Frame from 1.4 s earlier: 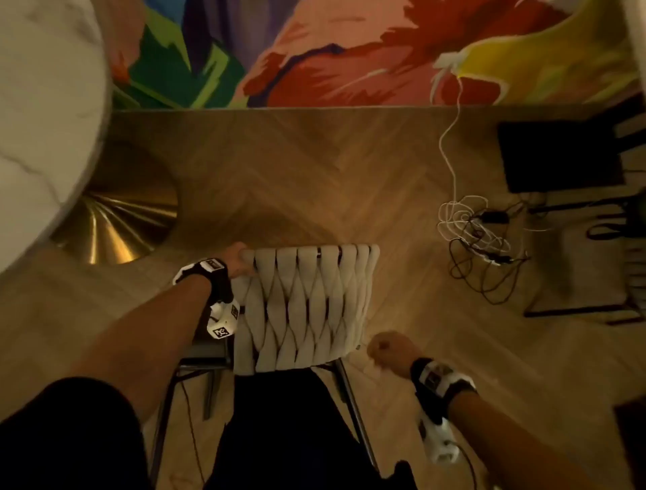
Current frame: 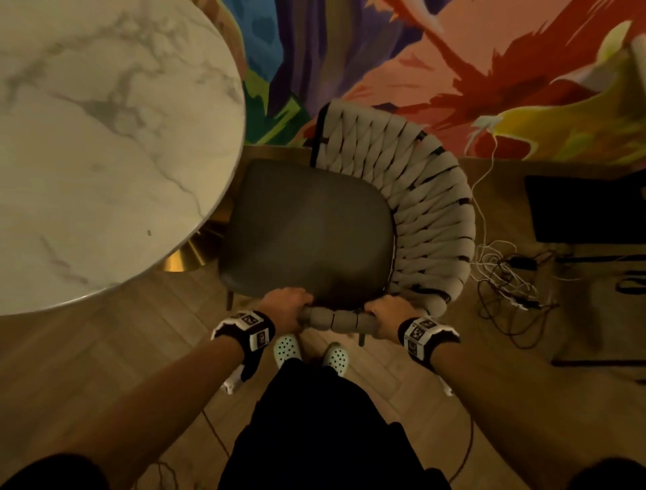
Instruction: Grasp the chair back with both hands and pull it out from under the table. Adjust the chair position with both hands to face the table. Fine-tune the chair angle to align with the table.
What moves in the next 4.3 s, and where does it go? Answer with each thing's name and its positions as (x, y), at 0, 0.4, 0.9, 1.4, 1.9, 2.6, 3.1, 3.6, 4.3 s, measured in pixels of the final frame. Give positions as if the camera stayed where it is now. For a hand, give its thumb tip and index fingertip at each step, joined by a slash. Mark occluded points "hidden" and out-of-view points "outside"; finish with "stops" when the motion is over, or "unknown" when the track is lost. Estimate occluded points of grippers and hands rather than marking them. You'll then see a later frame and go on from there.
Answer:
woven-back chair with dark seat: (348, 232) (348, 257) (365, 265) (365, 262) (350, 226) (338, 152) (333, 154) (328, 150) (319, 144)
left hand: (302, 328)/(306, 314) (302, 372)/(301, 360) (264, 355)/(265, 355) (289, 361)/(267, 361) (297, 329)/(283, 320) (301, 255)/(287, 234) (295, 258)/(306, 249) (287, 250)/(293, 251) (277, 246)/(284, 247)
right hand: (376, 335)/(368, 322) (360, 382)/(351, 363) (438, 336)/(435, 337) (430, 323)/(432, 322) (429, 276)/(431, 272) (415, 187)/(416, 188) (414, 142)/(419, 144) (413, 142)/(417, 139) (403, 136)/(408, 136)

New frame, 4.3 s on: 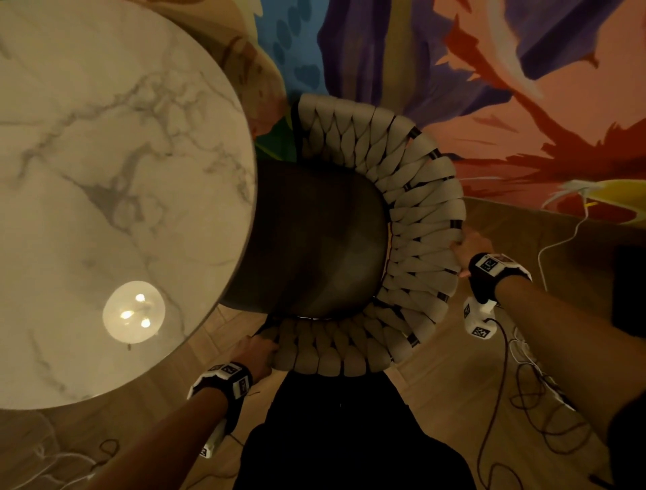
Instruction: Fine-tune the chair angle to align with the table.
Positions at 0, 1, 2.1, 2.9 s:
woven-back chair with dark seat: (341, 238) (331, 253) stops
left hand: (267, 363)/(278, 357) (256, 380)/(262, 368) (257, 375)/(254, 337) (248, 352)/(250, 350)
right hand: (448, 242)/(457, 236) (445, 256)/(447, 252) (436, 254)/(443, 253) (410, 296)/(419, 295)

